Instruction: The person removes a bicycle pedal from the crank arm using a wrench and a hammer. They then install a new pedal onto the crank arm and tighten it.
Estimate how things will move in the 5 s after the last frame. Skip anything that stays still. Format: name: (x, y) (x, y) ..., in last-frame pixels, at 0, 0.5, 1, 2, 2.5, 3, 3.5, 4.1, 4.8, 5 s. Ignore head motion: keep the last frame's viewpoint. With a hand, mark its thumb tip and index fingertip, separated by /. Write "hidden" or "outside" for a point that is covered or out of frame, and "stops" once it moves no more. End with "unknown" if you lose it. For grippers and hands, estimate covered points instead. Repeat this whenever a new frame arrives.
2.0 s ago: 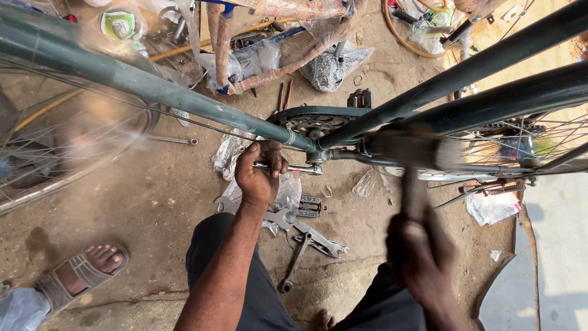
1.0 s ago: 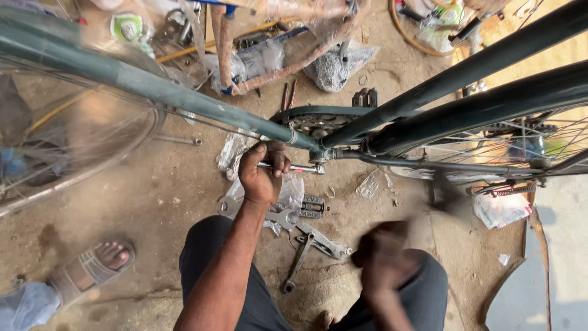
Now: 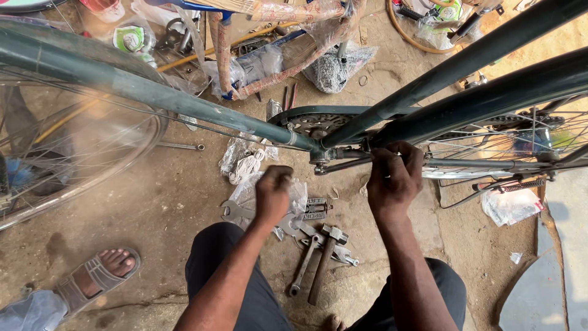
chrome crank arm: (349, 165) (353, 169) (354, 169) (307, 181) (308, 184) (307, 181) (306, 180) (310, 179) (291, 174) (289, 174)
black and metal UPLIFT pedal: (315, 209) (315, 209) (315, 209) (315, 209) (315, 209) (315, 209) (315, 209) (313, 206) (346, 173) (346, 173)
clear plastic bag: (257, 195) (257, 195) (257, 195) (257, 195) (257, 195) (257, 195) (256, 187) (176, 171) stops
left hand: (285, 178)/(293, 175) (245, 121)/(248, 124) (243, 116)/(254, 126) (309, 180)/(310, 176) (308, 184)/(309, 186) (304, 184)/(302, 184) (306, 181)/(305, 181) (309, 176)/(310, 174) (301, 184)/(288, 172) (305, 179)/(281, 183)
right hand: (376, 148)/(379, 148) (387, 164)/(395, 167) (395, 163)/(387, 166) (344, 159)/(346, 158) (337, 163)/(336, 163) (257, 203)/(263, 196) (273, 200)/(280, 201) (288, 212)/(298, 199) (346, 203)/(341, 195) (346, 178)/(342, 176)

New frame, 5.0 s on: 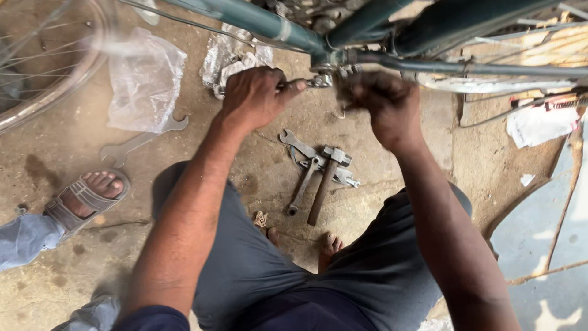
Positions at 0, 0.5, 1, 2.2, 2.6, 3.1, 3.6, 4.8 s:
left hand: (304, 92)/(275, 98) (297, 85)/(275, 100) (296, 83)/(288, 86) (279, 98)/(280, 90) (289, 94)/(291, 91) (288, 94)/(290, 90) (286, 94)/(290, 90) (283, 93)/(279, 92)
right hand: (357, 92)/(351, 89) (314, 70)/(321, 70) (327, 79)/(336, 78) (321, 72)/(318, 72) (330, 74)/(322, 72) (357, 69)/(328, 70) (352, 71)/(327, 67) (303, 143)/(303, 143)

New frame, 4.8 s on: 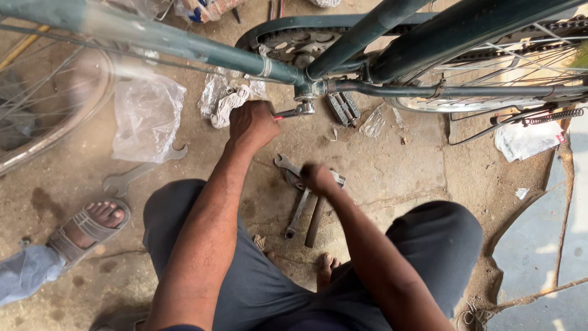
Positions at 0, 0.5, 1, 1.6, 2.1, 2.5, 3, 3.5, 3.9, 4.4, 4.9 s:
wooden-handled hammer: (320, 208) (344, 191) (351, 187) stops
chrome crank arm: (281, 114) (283, 110) (318, 88) (316, 88) (324, 96) hidden hidden hidden hidden hidden (345, 96)
black and metal UPLIFT pedal: (344, 109) (344, 109) (344, 109) (344, 109) (344, 109) hidden hidden hidden hidden hidden (347, 121)
long flat pedal wrench: (294, 171) (294, 171) (294, 171) (326, 168) (318, 169) stops
metal pliers: hidden (294, 181) (294, 181) (294, 181) (306, 158) (296, 182) (305, 178) hidden hidden hidden (325, 168)
left hand: (276, 121)/(271, 119) (279, 112)/(259, 80) (341, 87)/(340, 77) (344, 86)/(327, 75) (353, 94)/(337, 92) (384, 95)/(366, 100) (405, 102)/(379, 106) (400, 104)/(382, 110) (392, 98)/(376, 101) (390, 96)/(370, 101) (359, 75)/(359, 73)
right hand: (298, 166)/(298, 166) (326, 189)/(322, 168) (306, 192)/(317, 170) (295, 176)/(302, 175) (303, 144)/(304, 142) (302, 187)/(296, 186) (308, 162)/(296, 152) (295, 157)/(289, 156) (298, 152)/(293, 156) (284, 161)/(283, 154) (309, 127)/(318, 104)

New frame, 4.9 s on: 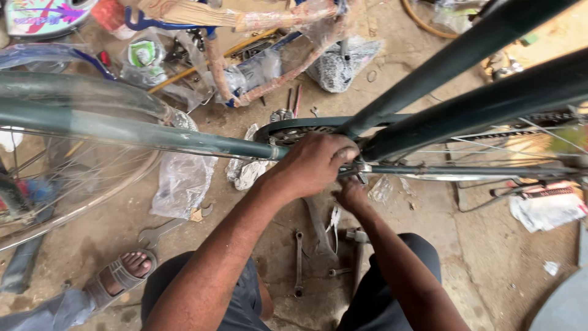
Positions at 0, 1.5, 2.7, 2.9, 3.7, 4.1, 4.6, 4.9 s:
black and metal UPLIFT pedal: (354, 188) (383, 244) (373, 225) (374, 225) (371, 223) (372, 224) (381, 232) (378, 231)
long flat pedal wrench: (319, 228) (319, 228) (319, 228) (319, 228) (319, 228) (319, 228) (319, 228) (307, 210)
left hand: (352, 155)/(353, 153) (367, 164)/(372, 158) (356, 182)/(370, 180) (360, 179)/(375, 177) (355, 176)/(378, 169) (371, 214)/(370, 220) (381, 214)/(385, 214) (379, 218)/(383, 214)
right hand: (321, 191)/(329, 171) (386, 257)/(388, 233) (373, 232)/(374, 208) (373, 231)/(375, 208) (374, 228)/(371, 207) (406, 218)/(386, 206) (339, 218)/(326, 215) (330, 224)/(325, 222)

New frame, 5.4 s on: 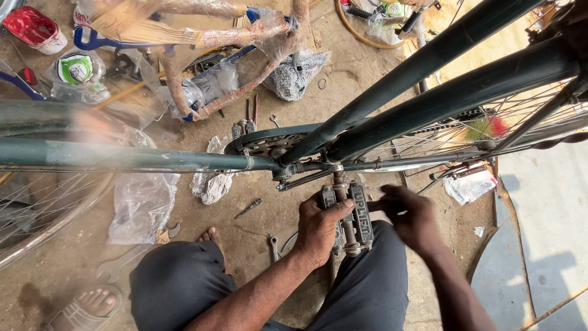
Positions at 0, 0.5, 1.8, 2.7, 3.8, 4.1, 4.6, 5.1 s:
black and metal UPLIFT pedal: (347, 217) (345, 216) (348, 217) (349, 216) (351, 215) (352, 215) (352, 215) (359, 210)
long flat pedal wrench: (390, 205) (436, 191) (409, 164) (457, 139) (356, 153) (459, 163) (406, 171) (455, 159)
left hand: (351, 203)/(354, 201) (350, 203)/(350, 199) (351, 201)/(350, 200) (353, 200)/(351, 199) (357, 199)/(355, 193) (358, 198)/(356, 198) (355, 198)/(355, 192) (365, 197)/(365, 195)
right hand: (388, 206)/(392, 202) (477, 193)/(438, 184) (467, 157)/(437, 156) (453, 149)/(421, 140) (339, 175)/(338, 164) (519, 162)/(478, 150) (447, 164)/(424, 163) (418, 170)/(433, 156)

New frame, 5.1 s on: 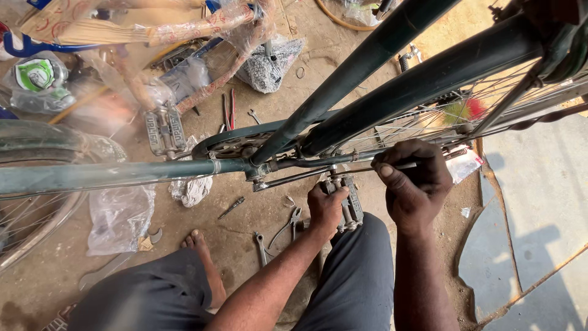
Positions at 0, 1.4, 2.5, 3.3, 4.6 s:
chrome crank arm: (292, 178) (264, 189) (237, 188) (297, 178) (272, 183)
black and metal UPLIFT pedal: (342, 202) (282, 212) (225, 236) (345, 202) (284, 214)
long flat pedal wrench: (400, 166) (309, 185) (322, 173) (390, 167) (289, 200)
left hand: (347, 188)/(346, 187) (288, 196)/(282, 200) (231, 217)/(226, 209) (350, 190)/(344, 188) (294, 195)/(288, 189)
right hand: (389, 163)/(404, 147) (314, 180)/(307, 177) (396, 146)/(368, 141) (412, 153)/(410, 151) (270, 201)/(269, 197)

